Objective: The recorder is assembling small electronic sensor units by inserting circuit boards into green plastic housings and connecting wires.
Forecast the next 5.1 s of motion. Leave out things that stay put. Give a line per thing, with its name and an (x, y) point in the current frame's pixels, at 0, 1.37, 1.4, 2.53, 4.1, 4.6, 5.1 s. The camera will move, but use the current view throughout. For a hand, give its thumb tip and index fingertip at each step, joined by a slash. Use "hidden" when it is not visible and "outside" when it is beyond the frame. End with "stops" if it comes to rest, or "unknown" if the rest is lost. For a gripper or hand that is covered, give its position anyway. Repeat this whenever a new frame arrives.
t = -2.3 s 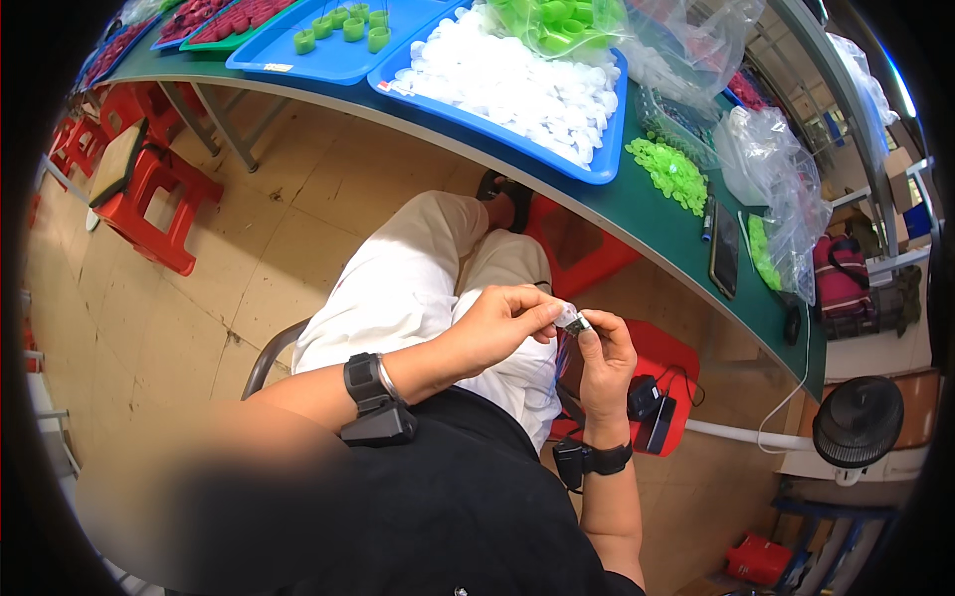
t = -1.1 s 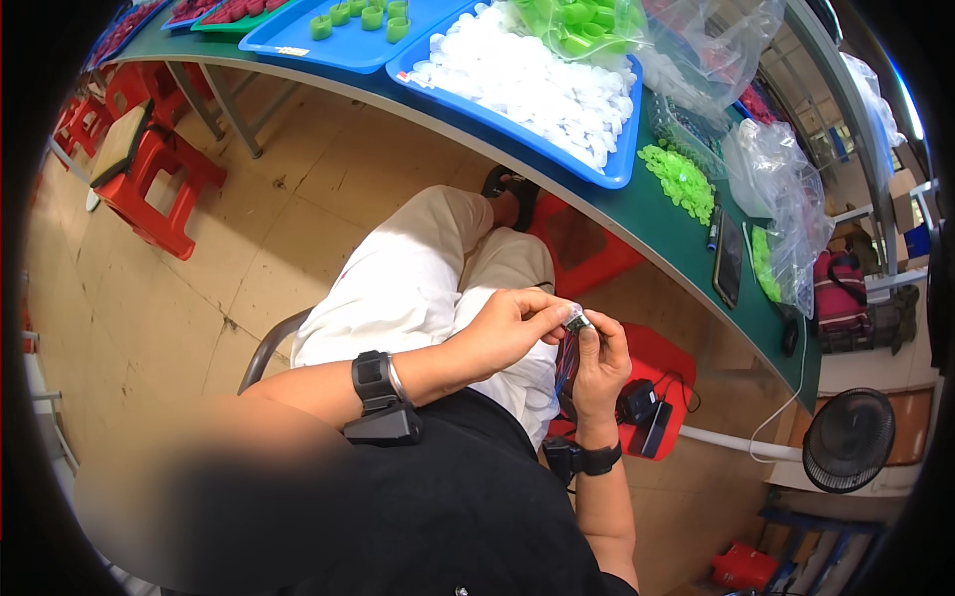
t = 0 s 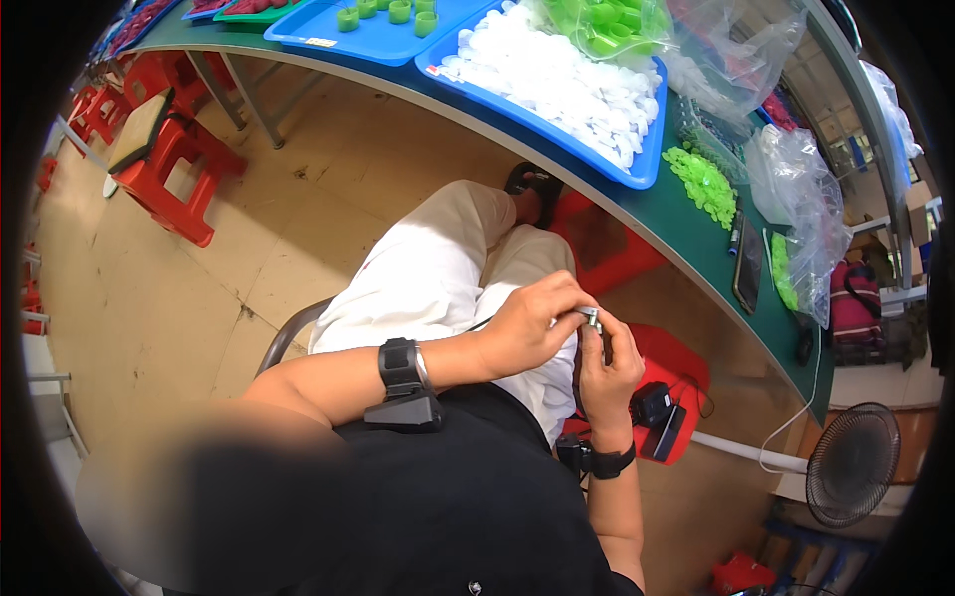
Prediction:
small green circuit board with wires: (592, 319) (617, 320) (615, 320) (597, 323) (607, 320) (625, 322) (607, 319)
small green circuit board with wires: hidden hidden hidden (594, 320) (551, 61) stops
white plastic cap: hidden (613, 288) (606, 294) (593, 312) hidden hidden hidden
white plastic cap: hidden hidden hidden hidden hidden (645, 249) (598, 309)
left hand: (584, 316)/(593, 302) (613, 273)/(623, 265) (601, 294)/(612, 285) (586, 304)/(595, 311) (617, 116)/(615, 101) (642, 250)/(651, 234) (597, 311)/(602, 306)
right hand: (587, 327)/(598, 312) (619, 326)/(618, 307) (617, 326)/(616, 308) (599, 329)/(606, 316) (608, 322)/(611, 302) (627, 326)/(629, 306) (612, 326)/(618, 312)

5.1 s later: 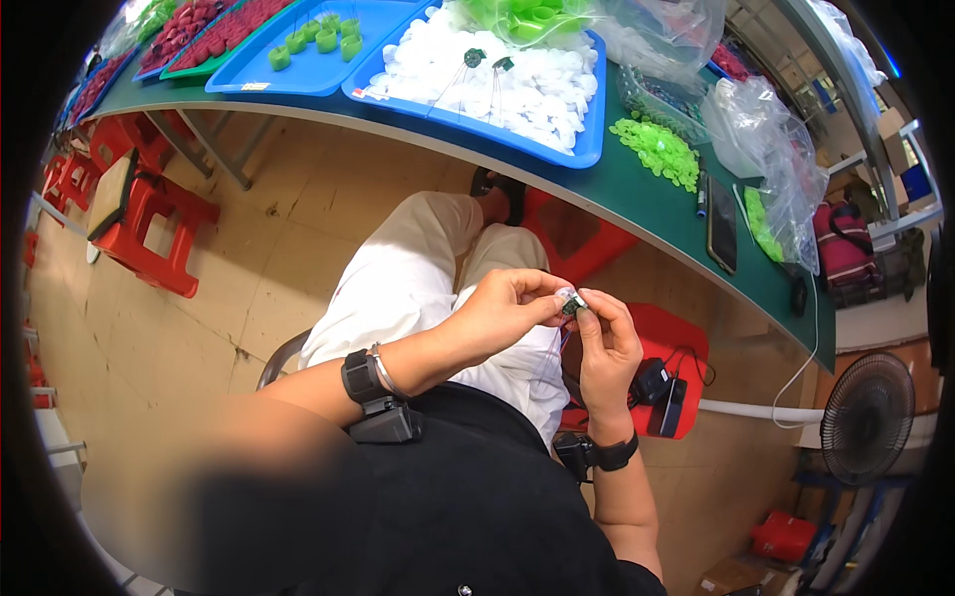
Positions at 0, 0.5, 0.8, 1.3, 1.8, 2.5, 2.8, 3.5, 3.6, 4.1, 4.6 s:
small green circuit board with wires: (571, 304) (565, 304) (564, 305) (557, 301) hidden hidden hidden (500, 43) stops
left hand: (564, 299)/(571, 292) (562, 299)/(570, 296) (560, 296)/(570, 296) (562, 310)/(564, 299) (568, 300)/(582, 281) (497, 36)/(498, 29) (533, 93)/(532, 87) (560, 288)/(572, 279) (559, 290)/(570, 278) (557, 292)/(562, 297) (558, 303)/(564, 296)

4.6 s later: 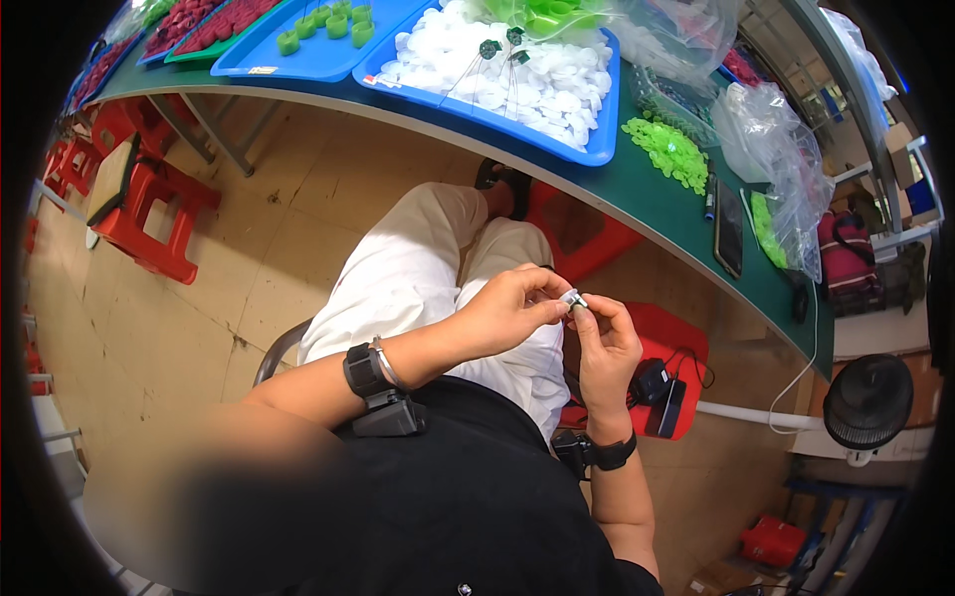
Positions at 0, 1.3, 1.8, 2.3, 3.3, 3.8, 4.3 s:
small green circuit board with wires: (576, 301) (558, 300) (544, 56) (504, 48) (566, 313) (564, 326) (569, 325)
left hand: (564, 301)/(570, 293) (561, 308)/(564, 303) (537, 65)/(550, 48) (498, 44)/(506, 34) (561, 312)/(570, 312) (558, 325)/(569, 323) (565, 324)/(575, 322)
right hand: (578, 311)/(583, 301) (569, 314)/(570, 298) (744, 309)/(744, 290) (729, 425)/(728, 416) (507, 424)/(507, 421) (500, 418)/(503, 418) (490, 425)/(490, 428)

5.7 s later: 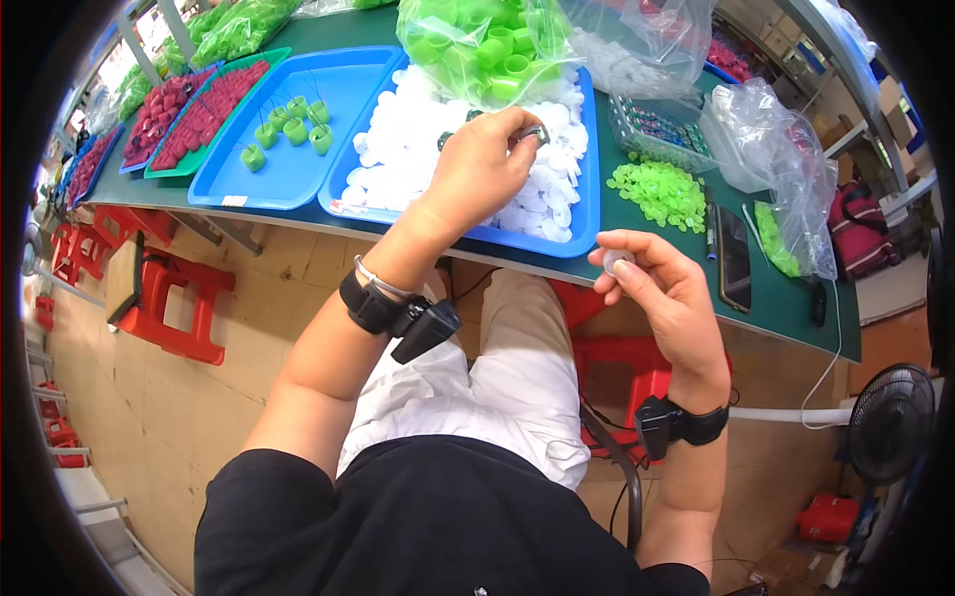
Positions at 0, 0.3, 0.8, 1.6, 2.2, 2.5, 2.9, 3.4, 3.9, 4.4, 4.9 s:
small green circuit board with wires: (536, 136) (534, 132) (562, 164) (608, 224) (587, 261) (514, 305) (505, 327) (347, 426) (511, 281) (521, 313) (522, 312)
green cylindrical plastic housing: hidden hidden hidden hidden (495, 33) (662, 12) (523, 72) (201, 218) (465, 290) (496, 322) (495, 320)
left hand: (533, 139)/(535, 126) (529, 127)/(535, 119) (499, 153)/(501, 137) (498, 101)/(510, 87) (507, 51)/(486, 27) (664, 3)/outside (510, 66)/(519, 46) (185, 221)/(218, 188) (448, 285)/(474, 279) (487, 321)/(503, 302) (494, 327)/(496, 304)
right hand: (621, 265)/(600, 242) (619, 272)/(603, 248) (556, 215)/(555, 173) (608, 228)/(592, 198) (602, 264)/(589, 240) (522, 309)/(508, 292) (517, 331)/(507, 311) (357, 426)/(342, 413) (521, 279)/(508, 267) (530, 314)/(522, 297) (530, 317)/(527, 306)

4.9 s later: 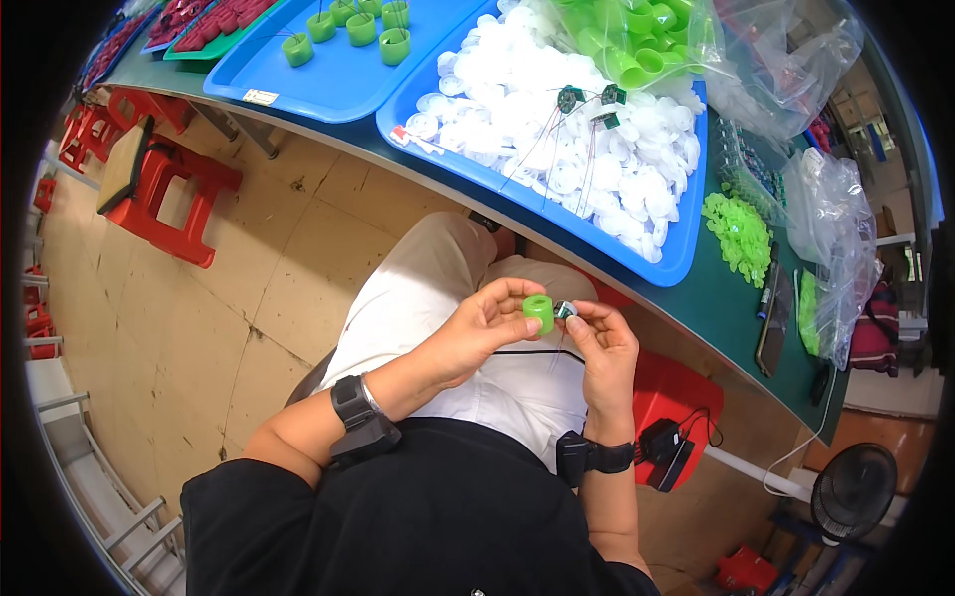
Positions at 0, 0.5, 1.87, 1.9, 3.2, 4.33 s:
green cylindrical plastic housing: (537, 313) (543, 319) (546, 334) (545, 334) (544, 332) (552, 344)
left hand: (536, 322)/(541, 294) (539, 340)/(547, 303) (553, 355)/(555, 310) (553, 355)/(554, 311) (549, 351)/(559, 312) (553, 366)/(563, 328)
right hand: (573, 319)/(572, 304) (568, 320)/(567, 307) (561, 339)/(563, 310) (561, 339)/(563, 310) (561, 336)/(553, 297) (737, 285)/(739, 277)

